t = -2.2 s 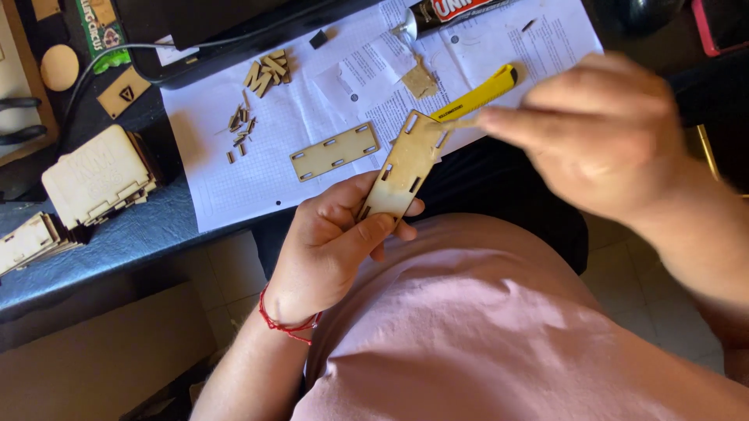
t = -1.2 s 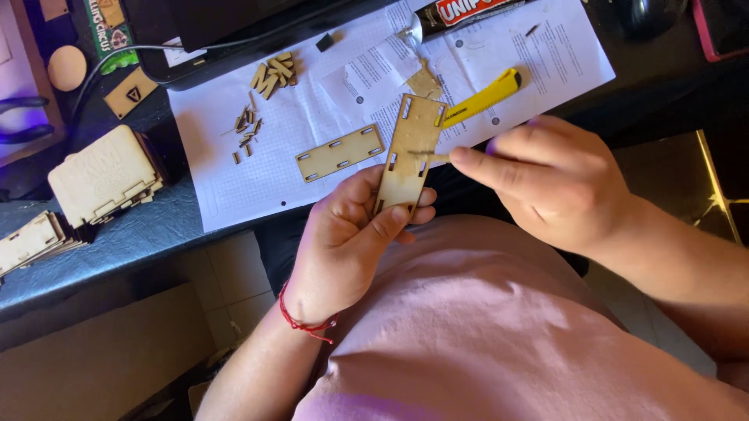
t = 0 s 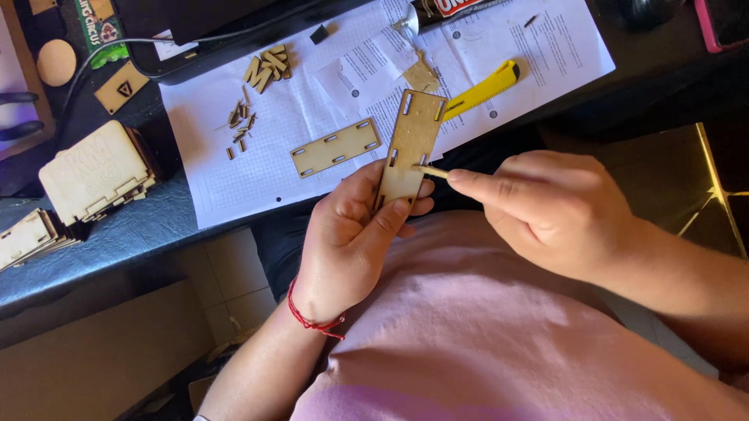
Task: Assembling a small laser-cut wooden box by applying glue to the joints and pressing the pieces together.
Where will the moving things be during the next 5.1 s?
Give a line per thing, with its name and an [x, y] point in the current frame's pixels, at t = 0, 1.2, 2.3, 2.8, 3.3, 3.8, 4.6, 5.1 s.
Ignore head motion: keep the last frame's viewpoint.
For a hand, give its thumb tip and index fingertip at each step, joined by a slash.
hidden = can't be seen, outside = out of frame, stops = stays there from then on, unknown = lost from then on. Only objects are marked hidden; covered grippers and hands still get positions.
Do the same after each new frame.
slotted rectangular wooden panel: [410, 152] [300, 118] [295, 116] [296, 119] [297, 116] [277, 130] [281, 135] [314, 134]
thin wooden glue applicator stick: [434, 172] hidden [413, 10] [415, 10] [443, 82] [424, 69] [423, 66] outside
Unipox glue tube: [451, 6] [444, 0] [439, 24] [448, 23] [453, 13] stops
left hand: [402, 201]/[414, 166] [318, 167]/[311, 143] [308, 163]/[298, 129] [308, 166]/[299, 132] [311, 164]/[299, 129] [294, 175]/[283, 142] [297, 179]/[285, 144] [324, 180]/[323, 160]
right hand: [487, 180]/[457, 172] outside [443, 17]/[441, 16] [446, 12]/[445, 12] [468, 90]/[462, 96] [453, 80]/[452, 100] [447, 78]/[441, 88] [467, 1]/outside

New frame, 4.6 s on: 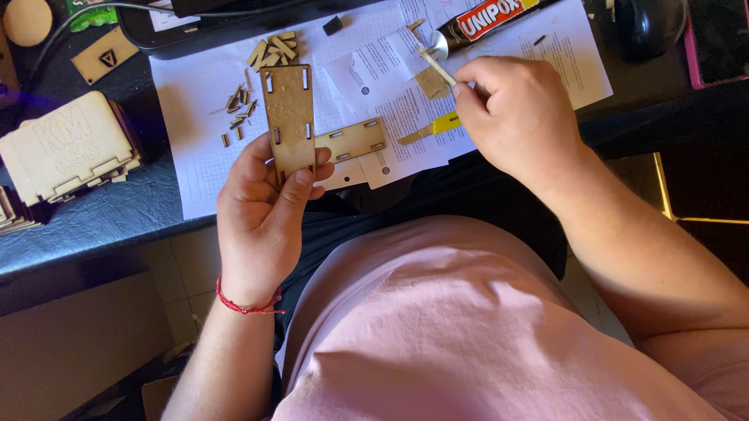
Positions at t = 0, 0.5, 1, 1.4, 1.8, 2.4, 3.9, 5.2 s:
slotted rectangular wooden panel: [290, 124] [324, 126] [338, 107] [348, 112] [355, 112] [367, 120] [365, 114] [390, 114]
thin wooden glue applicator stick: [440, 69] outside [381, 141] [373, 138] [382, 134] [404, 148] [400, 160] [392, 128]
left hand: [303, 172]/[292, 134] [331, 175]/[330, 155] [339, 171]/[359, 165] [349, 179]/[371, 173] [353, 179]/[375, 180] [356, 185]/[378, 196] [354, 183]/[387, 176] [369, 182]/[390, 199]
right hand: [463, 83]/[455, 94] [511, 8]/outside [434, 142]/[408, 135] [423, 139]/[397, 134] [427, 142]/[402, 132] [446, 123]/[424, 132] [442, 144]/[422, 149] [439, 135]/[419, 129]

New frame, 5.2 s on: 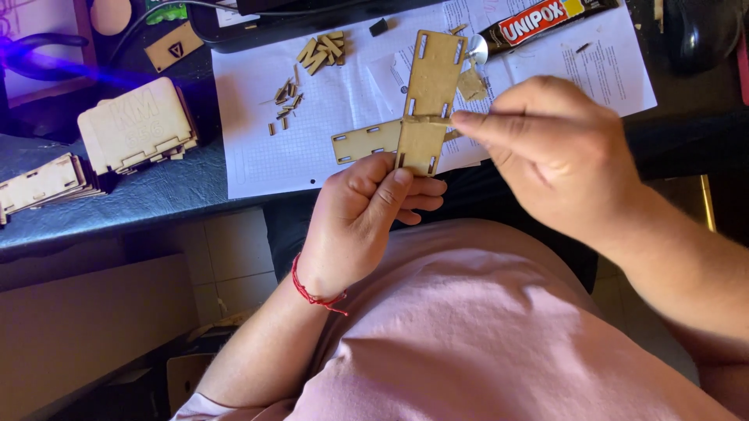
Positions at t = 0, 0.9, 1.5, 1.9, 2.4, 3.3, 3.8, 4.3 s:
thin wooden glue applicator stick: [431, 119] [437, 160] [437, 158] [438, 162] [451, 156] [462, 163] [474, 158] [482, 135]
left hand: [404, 168]/[423, 188] [407, 173]/[431, 174] [407, 173]/[433, 165] [410, 173]/[440, 163] [416, 174]/[439, 154] [413, 172]/[442, 169] [414, 174]/[440, 182] [416, 179]/[438, 191]
right hand: [475, 128]/[457, 120] [480, 160]/[462, 154] [486, 142]/[457, 153] [485, 153]/[461, 155] [498, 147]/[480, 152] [508, 153]/[489, 156] [515, 147]/[499, 151] [517, 146]/[513, 137]

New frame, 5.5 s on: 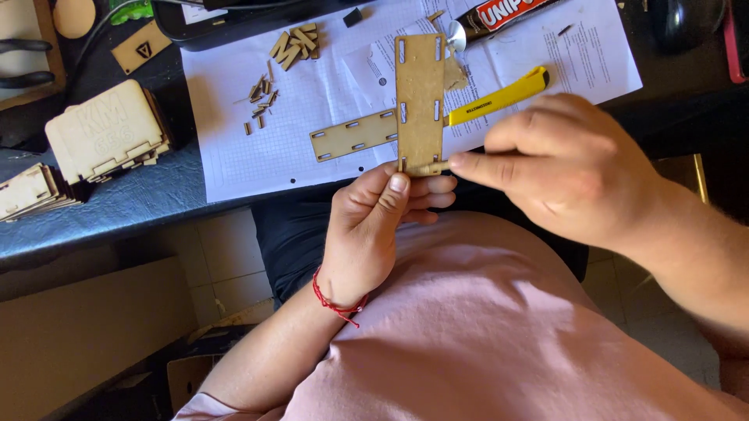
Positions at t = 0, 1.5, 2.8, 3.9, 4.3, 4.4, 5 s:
slotted rectangular wooden panel: [420, 105] [420, 106] [431, 114] [427, 125] [425, 123] [423, 122] [347, 112]
thin wooden glue applicator stick: [431, 167] [422, 171] [434, 153] [442, 88] [442, 116] [443, 116] [367, 104]
left hand: [401, 178]/[433, 169] [415, 183]/[433, 166] [419, 184]/[439, 180] [414, 191]/[433, 196] [412, 188]/[430, 196] [409, 187]/[428, 195] [318, 158]/[328, 177]
right hand: [479, 150]/[456, 156] [476, 158]/[447, 157] [487, 140]/[460, 148] [491, 85]/[470, 97] [491, 107]/[475, 117] [492, 105]/[472, 110] [409, 112]/[382, 102]

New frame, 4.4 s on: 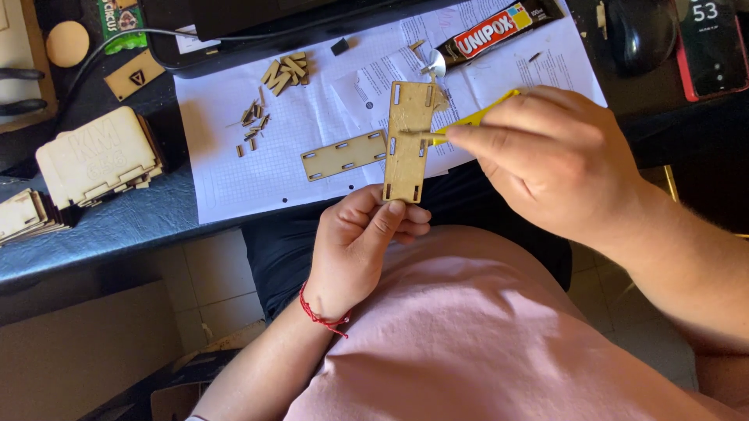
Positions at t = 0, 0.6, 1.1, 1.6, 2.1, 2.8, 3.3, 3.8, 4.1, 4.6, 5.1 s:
slotted rectangular wooden panel: [408, 141] [336, 133] [336, 113] [346, 106] stops
thin wooden glue applicator stick: [426, 136] [355, 126] [362, 108] [372, 106] [378, 104] [355, 124] [317, 116] [314, 125] [316, 130] [324, 120] [324, 125]
left hand: [397, 202]/[416, 210] [309, 177]/[319, 195] [295, 141]/[285, 170] [316, 138]/[293, 114] [311, 136]/[307, 114] [376, 144]/[383, 177] [299, 144]/[316, 149] [298, 149]/[308, 163] [295, 152]/[309, 161] [302, 144]/[306, 164] [297, 155]/[297, 180]
right hand: [471, 125]/[452, 131] [395, 132]/[370, 124] [392, 118]/[374, 111] [396, 115]/[392, 117] [403, 113]/[393, 109] [385, 157]/[390, 156] [472, 143]/[462, 114] [516, 90]/[511, 79] [604, 48]/[593, 40] [547, 48]/[540, 52] [553, 71]/[523, 61]

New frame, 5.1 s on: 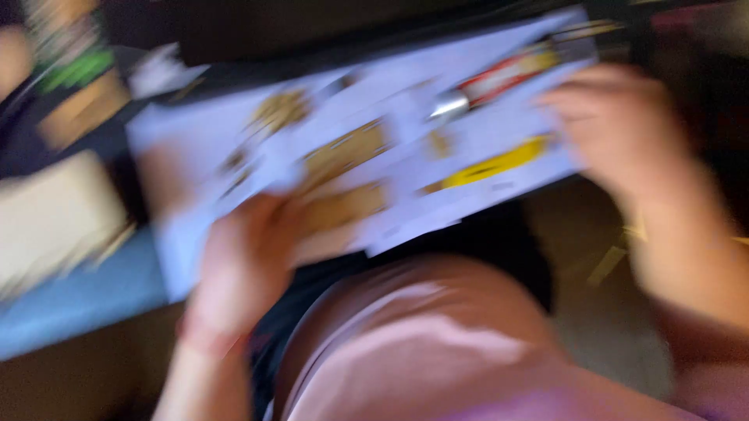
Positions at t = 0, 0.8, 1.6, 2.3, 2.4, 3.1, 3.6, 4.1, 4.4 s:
small wooden offcut: hidden hidden [625, 42] [507, 89] [489, 96] [343, 155] [342, 154] [345, 148] [350, 144]
left hand: [297, 206]/[295, 231] [300, 198]/[307, 215] [299, 196]/[303, 214] [296, 185]/[302, 211] [294, 183]/[308, 209] [303, 182]/[290, 214] stops
right hand: [568, 113]/[538, 100] [641, 59]/[621, 46] [613, 59]/[626, 37] [630, 28]/[632, 24] [625, 38]/[623, 31] [354, 162]/[362, 170] [356, 166]/[361, 169] [363, 154]/[363, 164] [367, 154]/[363, 159]

